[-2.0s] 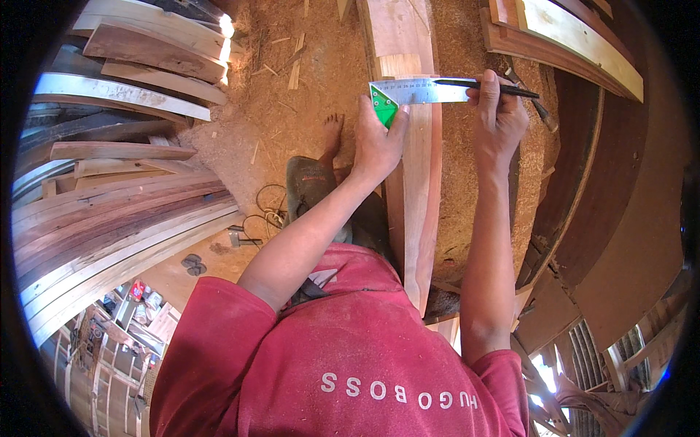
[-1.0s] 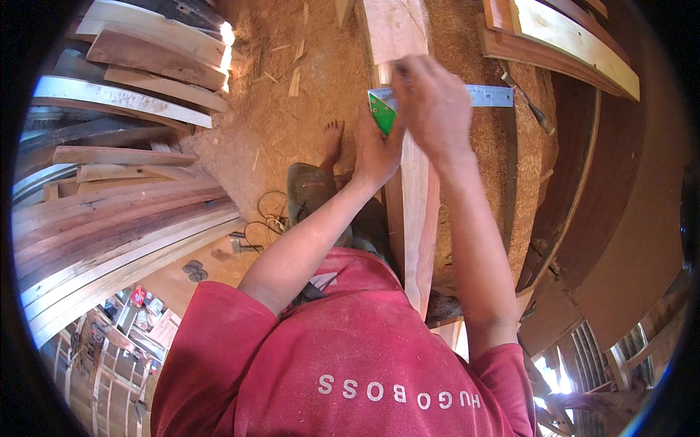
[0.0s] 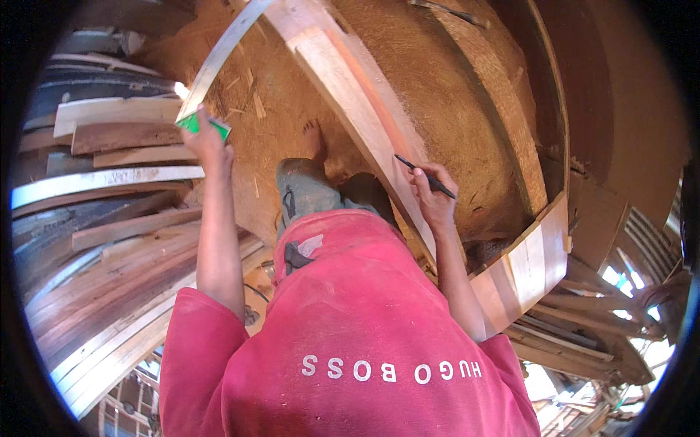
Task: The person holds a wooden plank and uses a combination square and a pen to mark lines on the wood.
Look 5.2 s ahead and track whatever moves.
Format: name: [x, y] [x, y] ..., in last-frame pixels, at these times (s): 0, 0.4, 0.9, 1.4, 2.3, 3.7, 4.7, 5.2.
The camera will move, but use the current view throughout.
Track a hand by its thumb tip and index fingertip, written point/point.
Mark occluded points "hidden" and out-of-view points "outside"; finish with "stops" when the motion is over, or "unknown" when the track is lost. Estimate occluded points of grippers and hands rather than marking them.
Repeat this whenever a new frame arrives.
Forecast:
steel try square with green handle: [206, 83] [297, 101] [431, 279] [397, 302] [448, 246] [444, 251] stops
black pen: [424, 176] [442, 213] [433, 296] [385, 307] [435, 260] [442, 283] stops
pale reddish wooden plank: [366, 120] [366, 120] [366, 120] [377, 160] [394, 178] [408, 201] [416, 207] [420, 208]
left hand: [203, 106]/[200, 107] [274, 129]/[266, 127] [438, 278]/[439, 259] [374, 187]/[408, 175] [405, 204]/[443, 181] [440, 244]/[454, 231] stops
right hand: [418, 170]/[418, 170] [438, 208]/[438, 205] [426, 295]/[443, 290] [386, 299]/[384, 301] [431, 255]/[440, 265] [442, 269]/[445, 269] stops

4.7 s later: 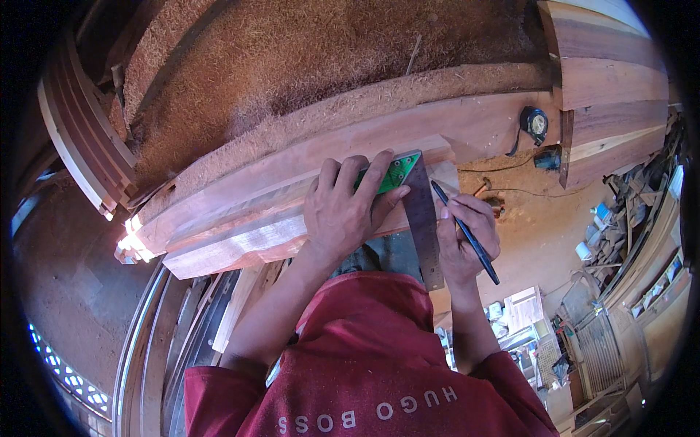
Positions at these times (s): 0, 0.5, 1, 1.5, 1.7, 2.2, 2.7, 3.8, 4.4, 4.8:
steel try square with green handle: [417, 192] [417, 192] [417, 194] [416, 196] [418, 197] [209, 255] [197, 252] [190, 262] [194, 265] [218, 279]
black pen: [466, 232] [465, 232] [460, 233] [467, 226] [479, 173] [308, 275] [193, 214] [174, 225] [132, 222] [167, 283]
pale reddish wooden plank: [301, 224] [301, 225] [301, 227] [301, 231] [302, 232] [255, 258] [211, 262] [203, 258] [204, 262] [223, 254]
left hand: [402, 193]/[387, 153] [399, 191]/[385, 153] [399, 191]/[385, 153] [398, 188]/[384, 153] [399, 189]/[385, 154] [251, 281]/[230, 246] [216, 256]/[187, 258] [197, 232]/[170, 238] [191, 230]/[171, 237] [203, 223]/[184, 223]
right hand: [445, 209]/[451, 203] [445, 209]/[452, 204] [442, 212]/[448, 208] [448, 222]/[452, 215] [442, 167]/[448, 157] [302, 268]/[286, 238] [198, 232]/[201, 221] [181, 242]/[186, 238] [143, 236]/[148, 231] [169, 292]/[171, 284]

